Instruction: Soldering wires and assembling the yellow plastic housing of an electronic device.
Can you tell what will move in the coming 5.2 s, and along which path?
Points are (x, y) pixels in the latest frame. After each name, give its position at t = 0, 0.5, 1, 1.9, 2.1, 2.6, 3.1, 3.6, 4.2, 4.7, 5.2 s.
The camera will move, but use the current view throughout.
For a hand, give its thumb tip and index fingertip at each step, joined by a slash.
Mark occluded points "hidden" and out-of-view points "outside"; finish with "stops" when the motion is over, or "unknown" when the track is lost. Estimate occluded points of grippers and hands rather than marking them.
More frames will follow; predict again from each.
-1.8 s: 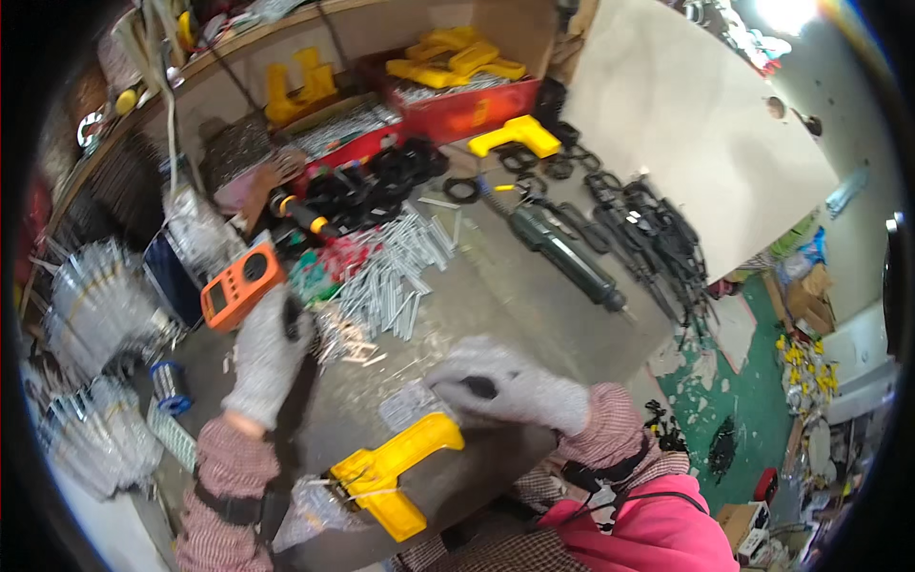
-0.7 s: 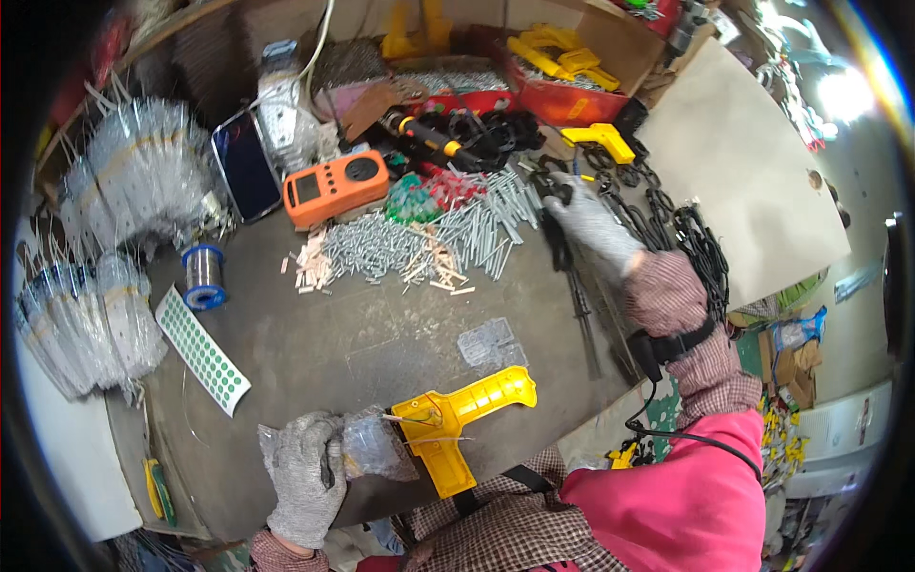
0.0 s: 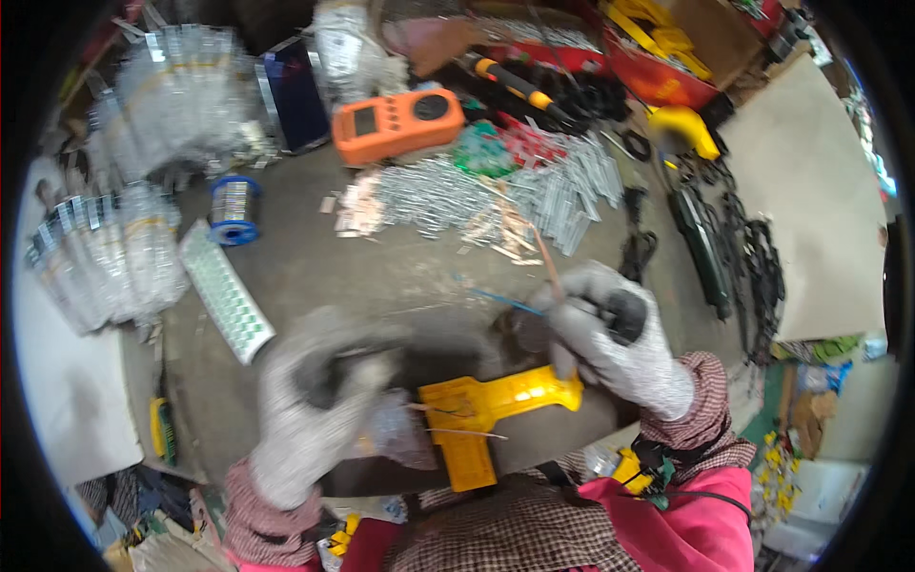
bundled black power cord: (638, 255) (635, 274) (632, 280) (640, 275) (640, 273) (624, 270) (626, 277) (625, 293) (625, 304) (612, 309) (607, 312)
left hand: (385, 362)/(385, 333) (412, 299)/(417, 278) (428, 321)/(432, 299) (438, 350)/(444, 327) (445, 350)/(445, 323) (456, 348)/(460, 316) (426, 326)/(427, 311) (362, 496)/(339, 451) (442, 435)/(437, 408) (428, 405)/(426, 380) (430, 410)/(432, 388)
right hand: (550, 318)/(536, 309) (469, 322)/(462, 325) (479, 338)/(470, 345) (484, 337)/(472, 335) (485, 344)/(470, 329) (500, 320)/(465, 286) (462, 346)/(449, 320) (476, 312)/(463, 306) (484, 405)/(475, 396) (456, 396)/(455, 387) (458, 384)/(449, 369)

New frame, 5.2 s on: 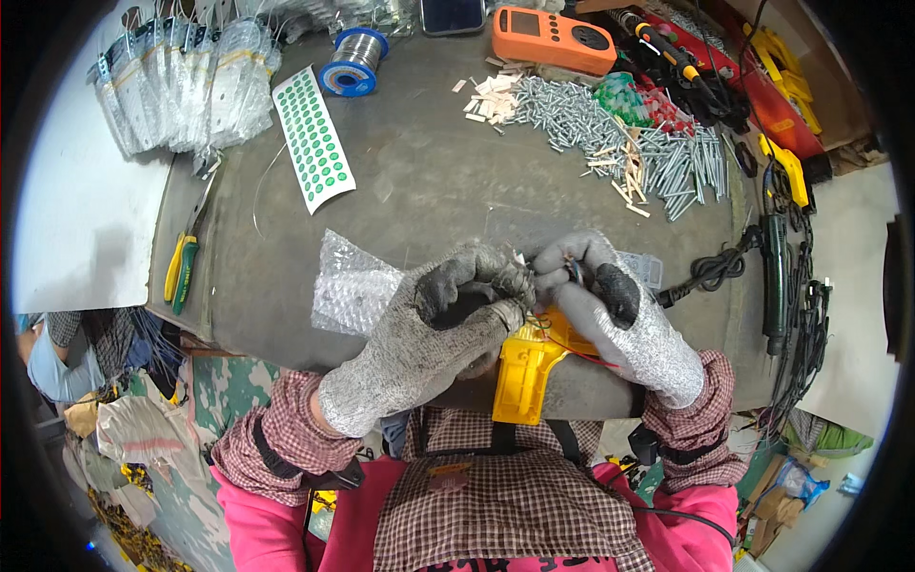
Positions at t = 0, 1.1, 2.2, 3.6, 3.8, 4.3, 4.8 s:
bundled black power cord: (712, 270) (714, 268) (714, 266) (719, 266) (721, 260) (728, 258) (742, 256)
left hand: (512, 309)/(522, 286) (517, 310)/(522, 276) (536, 333)/(547, 225) (529, 301)/(545, 216) (521, 316)/(553, 240) (522, 305)/(551, 225) (514, 312)/(531, 291)
right hand: (546, 294)/(536, 279) (552, 310)/(549, 289) (556, 330)/(557, 312) (568, 337)/(559, 294) (560, 316)/(554, 281) (563, 315)/(553, 292) (611, 352)/(609, 282)

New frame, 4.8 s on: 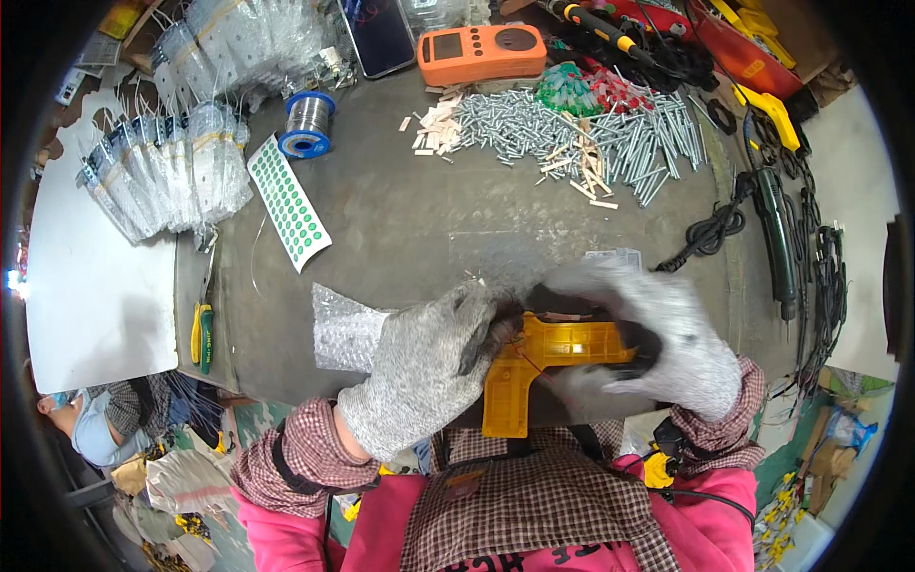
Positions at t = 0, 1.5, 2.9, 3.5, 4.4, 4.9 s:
yellow plastic housing with bubble-wrapped blade: (518, 349) (512, 317) stops
bundled black power cord: (711, 233) (721, 221) (725, 222) (719, 221) (708, 209) (706, 208)
left hand: (487, 332)/(500, 310) (511, 311)/(505, 288) (506, 307)/(491, 284) (490, 293)/(478, 299) (421, 166)/(418, 145) (476, 284)/(480, 253)
right hand: (582, 359)/(567, 291) (541, 292)/(527, 290) (523, 301)/(518, 284) (520, 287)/(512, 271) (523, 281)/(505, 271) (529, 287)/(510, 269)

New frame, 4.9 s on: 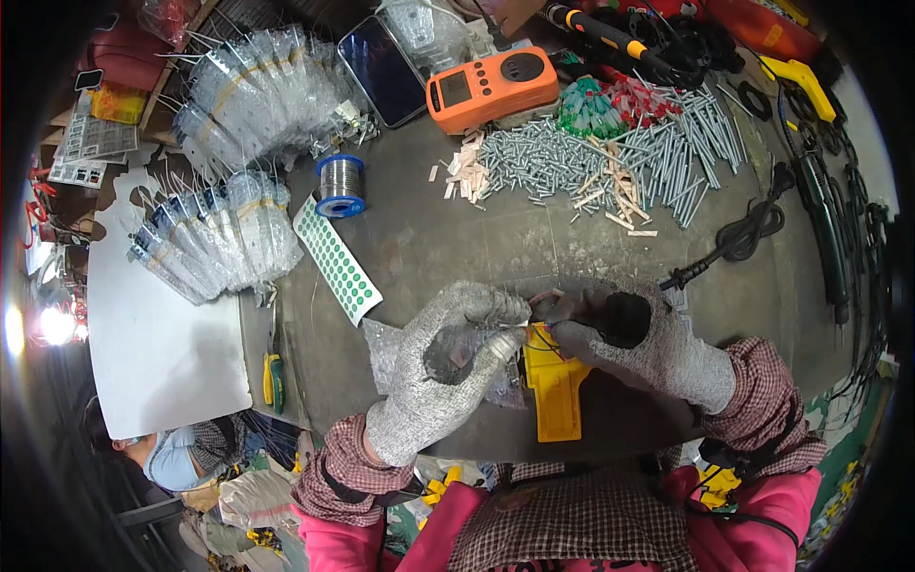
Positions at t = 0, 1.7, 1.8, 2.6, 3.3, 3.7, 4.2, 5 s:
small pale insulating sleeve: (520, 327) hidden hidden hidden (546, 328) stops
small metal switch with white wire: hidden hidden hidden (609, 401) (607, 498) (682, 480) (637, 470) (608, 464)
left hand: (513, 341)/(513, 313) (416, 254)/(412, 247) (386, 224)/(387, 224) (565, 408)/(563, 352) (453, 516)/(510, 495) (518, 409)/(499, 328) (446, 387)/(462, 346) (444, 391)/(448, 388)
right hand: (564, 339)/(548, 318) (586, 333)/(579, 297) (588, 333)/(580, 288) (696, 256)/(623, 295) (634, 485)/(636, 472) (702, 415)/(684, 387) (669, 400)/(651, 365) (635, 414)/(610, 378)

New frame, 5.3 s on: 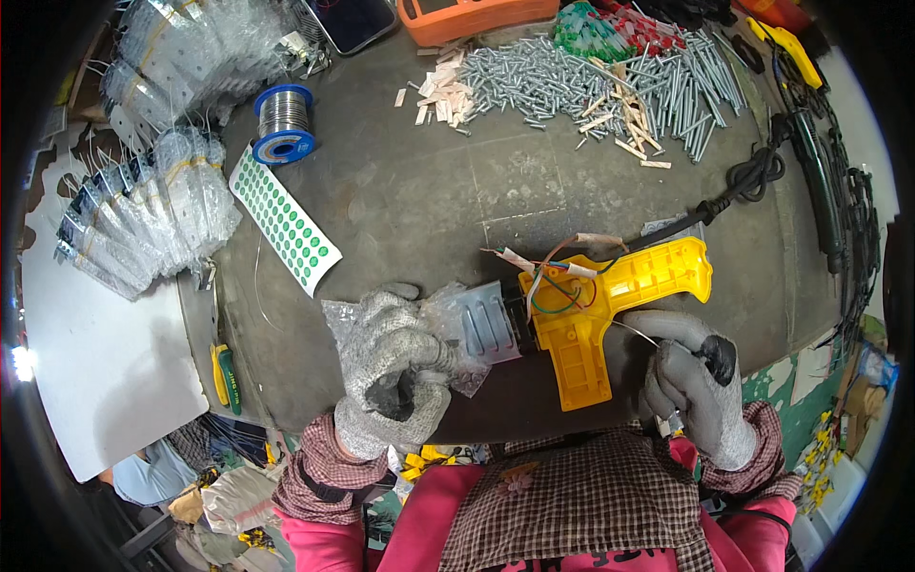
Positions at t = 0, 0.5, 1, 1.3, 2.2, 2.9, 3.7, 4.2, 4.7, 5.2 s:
yellow plastic housing with bubble-wrapped blade: (563, 303) (562, 302) (552, 297) (549, 310) (559, 279) (554, 293) stops
small metal switch with white wire: (669, 423) (661, 422) hidden hidden (590, 381) (582, 369) stops
black and orange soldering iron: outside outside outside outside outside outside (738, 270) (728, 271) (727, 273) (707, 280)
strand of solder wire: (257, 277) (257, 277) (257, 277) (257, 277) (257, 277) (266, 254) (286, 206) (294, 211) (297, 213) (290, 218)
left hand: (444, 357)/(441, 362) (436, 370)/(447, 362) (436, 370)/(449, 364) (465, 381)/(483, 364) (574, 379)/(608, 319) (427, 356)/(435, 338) (492, 280)/(483, 230) (498, 273)/(491, 223) (508, 281)/(504, 220) (474, 278)/(458, 222)
right hand: (664, 356)/(632, 321) (636, 374)/(603, 335) (596, 357)/(557, 310) (605, 358)/(595, 294) (600, 377)/(601, 345) outside (764, 302)/(776, 247) (753, 307)/(764, 242) (760, 309)/(762, 240) (747, 320)/(754, 242)

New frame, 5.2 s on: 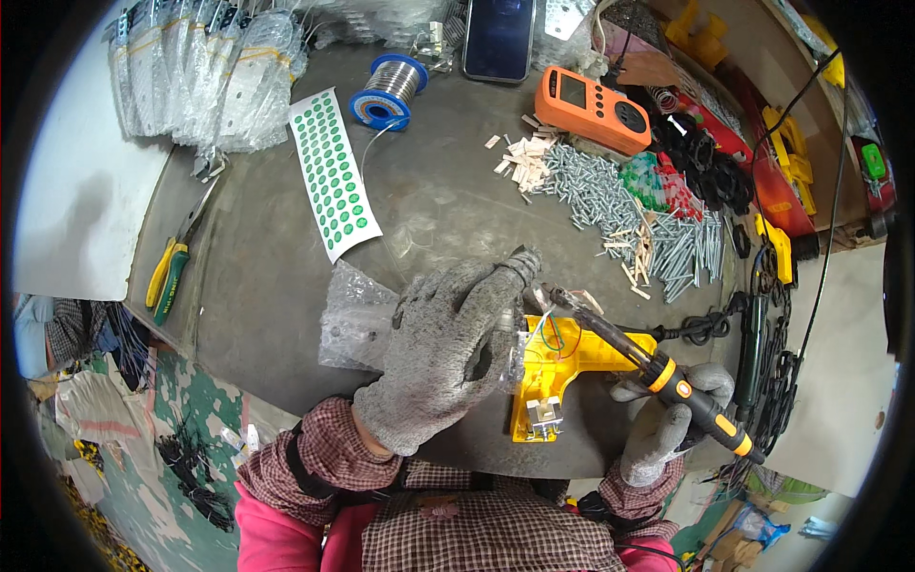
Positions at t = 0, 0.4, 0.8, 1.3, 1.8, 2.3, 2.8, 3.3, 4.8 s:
strand of solder wire: (363, 174) (364, 185) (364, 193) (408, 234) (417, 233) (394, 173) stops
left hand: (498, 312)/(521, 265) (492, 306)/(518, 256) (483, 314)/(507, 258) (487, 398)/(535, 384) (507, 403)/(558, 376) (492, 373)/(510, 355) (483, 384)/(506, 386) (497, 383)/(527, 381) (488, 402)/(541, 371)
right hand: (681, 408)/(695, 365) (669, 400)/(683, 360) (669, 403)/(677, 369) (709, 361)/(685, 358) (691, 355)/(667, 355) (691, 352)/(665, 343) (682, 354)/(663, 345) (679, 356)/(655, 346) (679, 366)/(659, 352)

